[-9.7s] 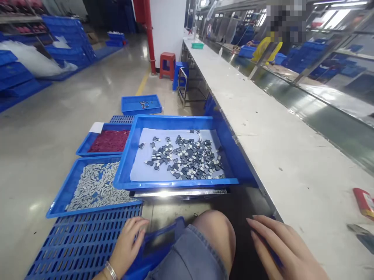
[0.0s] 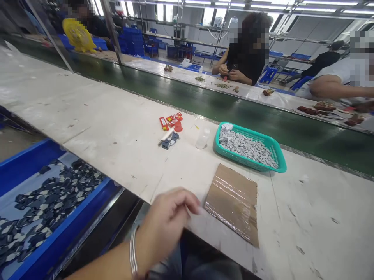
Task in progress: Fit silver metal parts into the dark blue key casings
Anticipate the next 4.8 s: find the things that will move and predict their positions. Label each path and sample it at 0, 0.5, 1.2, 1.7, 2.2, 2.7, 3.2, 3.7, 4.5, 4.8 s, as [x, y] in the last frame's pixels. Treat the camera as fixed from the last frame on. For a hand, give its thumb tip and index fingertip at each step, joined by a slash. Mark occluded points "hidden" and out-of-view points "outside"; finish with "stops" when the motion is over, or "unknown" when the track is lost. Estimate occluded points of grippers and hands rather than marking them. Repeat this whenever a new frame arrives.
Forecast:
pair of dark blue key casings: [169, 140] [177, 152] [186, 166] [182, 168] [182, 168] [181, 168] [181, 168] [175, 173] stops
handful of small silver metal parts: hidden hidden hidden hidden [250, 141] [268, 169] [297, 211] [298, 214] [301, 219] [301, 219]
left hand: [186, 207]/[196, 216] [178, 141]/[178, 134] [188, 179]/[191, 165] [183, 179]/[192, 168] [186, 181]/[192, 169] [186, 181]/[190, 167] [187, 181]/[191, 168] [218, 202]/[235, 194] [219, 202]/[231, 193] [220, 204]/[231, 194]

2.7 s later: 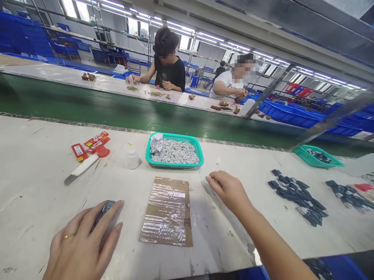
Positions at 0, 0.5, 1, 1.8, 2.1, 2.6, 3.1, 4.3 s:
pair of dark blue key casings: [106, 210] [106, 209] [97, 221] stops
handful of small silver metal parts: [192, 170] [212, 198] [213, 201] [214, 206] stops
handful of small silver metal parts: hidden hidden hidden hidden [179, 149] [193, 172] [213, 205] [213, 205]
left hand: [114, 224]/[120, 202] [114, 224]/[120, 203] [155, 227]/[169, 209] [156, 227]/[166, 210] [158, 228]/[166, 210] [161, 231]/[167, 212] [163, 232]/[166, 212] [159, 231]/[161, 210]
right hand: [209, 178]/[209, 183] [207, 192]/[206, 194] [189, 182]/[188, 188] [171, 155]/[175, 151] [174, 146]/[178, 146] [202, 183]/[200, 185] [219, 187]/[208, 184] [202, 192]/[199, 198]

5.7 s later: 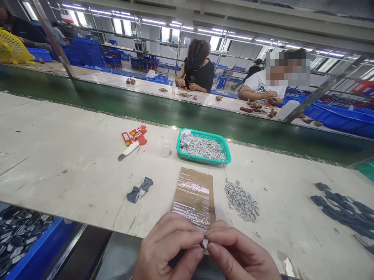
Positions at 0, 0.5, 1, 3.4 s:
single small silver metal part: [205, 243] [201, 256] [195, 240] hidden
left hand: [199, 246]/[208, 241] [195, 259]/[205, 257] [189, 243]/[199, 246] [131, 151]/[130, 147]

